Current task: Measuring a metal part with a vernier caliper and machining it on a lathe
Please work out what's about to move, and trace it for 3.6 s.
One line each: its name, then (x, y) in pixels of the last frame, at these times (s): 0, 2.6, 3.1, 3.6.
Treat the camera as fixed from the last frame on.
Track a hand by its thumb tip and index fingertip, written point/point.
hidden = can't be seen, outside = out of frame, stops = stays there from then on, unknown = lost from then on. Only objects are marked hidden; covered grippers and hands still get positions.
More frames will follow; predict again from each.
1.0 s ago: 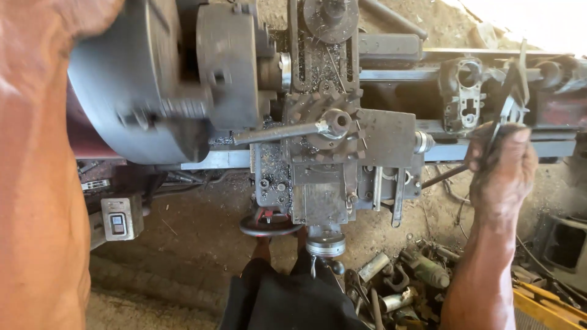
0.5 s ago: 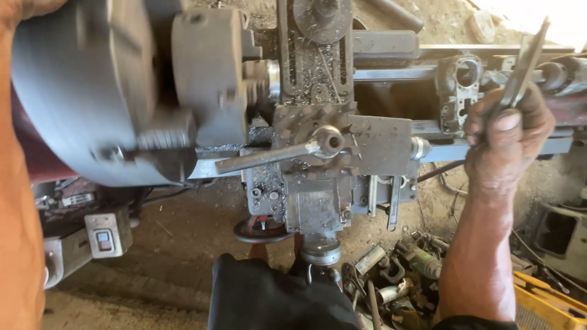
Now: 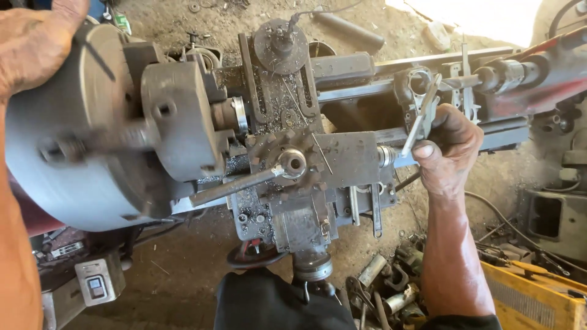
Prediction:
steel vernier caliper: (422, 115) hidden (285, 60) (286, 65)
large round lathe chuck: (105, 128) (120, 150) (117, 148) (113, 145)
left hand: outside/(46, 50) (112, 98)/(34, 120) unknown

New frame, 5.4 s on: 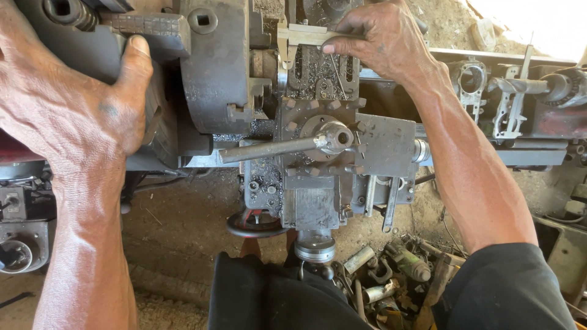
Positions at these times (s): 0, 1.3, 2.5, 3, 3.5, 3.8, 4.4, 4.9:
steel vernier caliper: (335, 39) (405, 136) (404, 148) stops
right hand: (324, 49)/(336, 41) (396, 147)/(406, 145) (340, 281)/(348, 274) (318, 277)/(350, 254) (312, 264)/(339, 243) (309, 262)/(335, 239) (308, 256)/(331, 235) (307, 256)/(331, 235)

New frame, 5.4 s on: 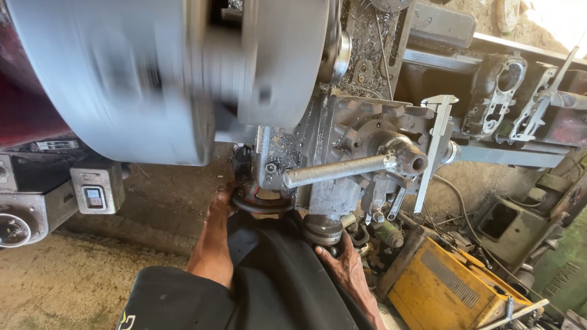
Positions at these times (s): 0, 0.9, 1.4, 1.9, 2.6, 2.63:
left hand: (245, 183)/(239, 184) (243, 183)/(237, 185) (231, 190)/(236, 202) outside outside outside
right hand: (318, 248)/(340, 224) (318, 249)/(341, 224) (322, 252)/(346, 227) (357, 259)/(365, 233) (382, 261)/(387, 242) (385, 261)/(389, 242)

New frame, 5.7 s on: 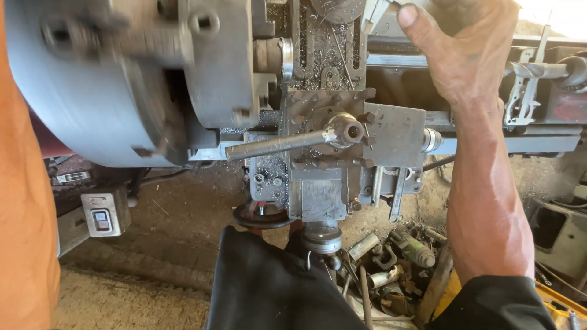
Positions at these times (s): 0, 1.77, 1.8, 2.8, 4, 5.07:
steel vernier caliper: hidden (357, 11) (357, 11) (351, 15) (341, 22) (347, 12)

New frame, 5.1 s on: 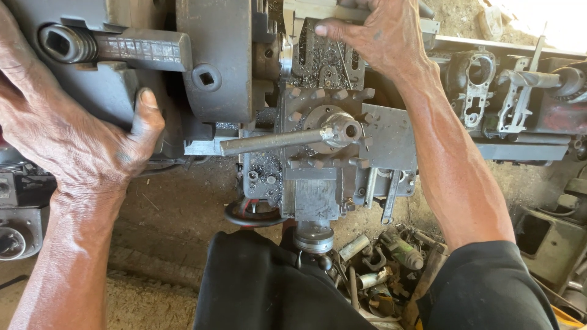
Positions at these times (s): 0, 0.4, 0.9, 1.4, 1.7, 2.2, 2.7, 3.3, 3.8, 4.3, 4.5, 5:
steel vernier caliper: (349, 13) (350, 11) (362, 14) (375, 16) (418, 123) (415, 133) (414, 147) stops
large round lathe chuck: (138, 69) (138, 72) (140, 72) (139, 73) (123, 75) (154, 76) stops
left hand: (149, 86)/outside (149, 87)/outside (149, 88)/outside (149, 90)/outside (149, 148)/(11, 111) outside (48, 229)/(53, 233) (198, 209)/(198, 205) (239, 199)/(244, 199) stops

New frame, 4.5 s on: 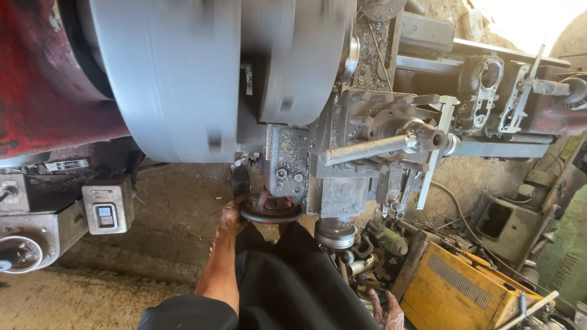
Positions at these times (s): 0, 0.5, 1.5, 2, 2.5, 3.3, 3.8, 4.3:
blue-gray switch lever: (5, 265) (5, 265) (5, 265) (5, 265) (5, 265) (5, 265) outside outside
left hand: (247, 196)/(246, 198) (247, 198)/(246, 199) (246, 198)/(245, 197) (246, 199)/(246, 197) (248, 212)/(252, 198) (153, 239)/(138, 240) outside (30, 228)/outside
right hand: (372, 288)/(377, 297) (372, 291)/(379, 301) (369, 292)/(374, 296) (369, 290)/(374, 294) (369, 290)/(377, 298) (357, 290)/(358, 277) (356, 272)/(365, 269) (415, 249)/(409, 247)

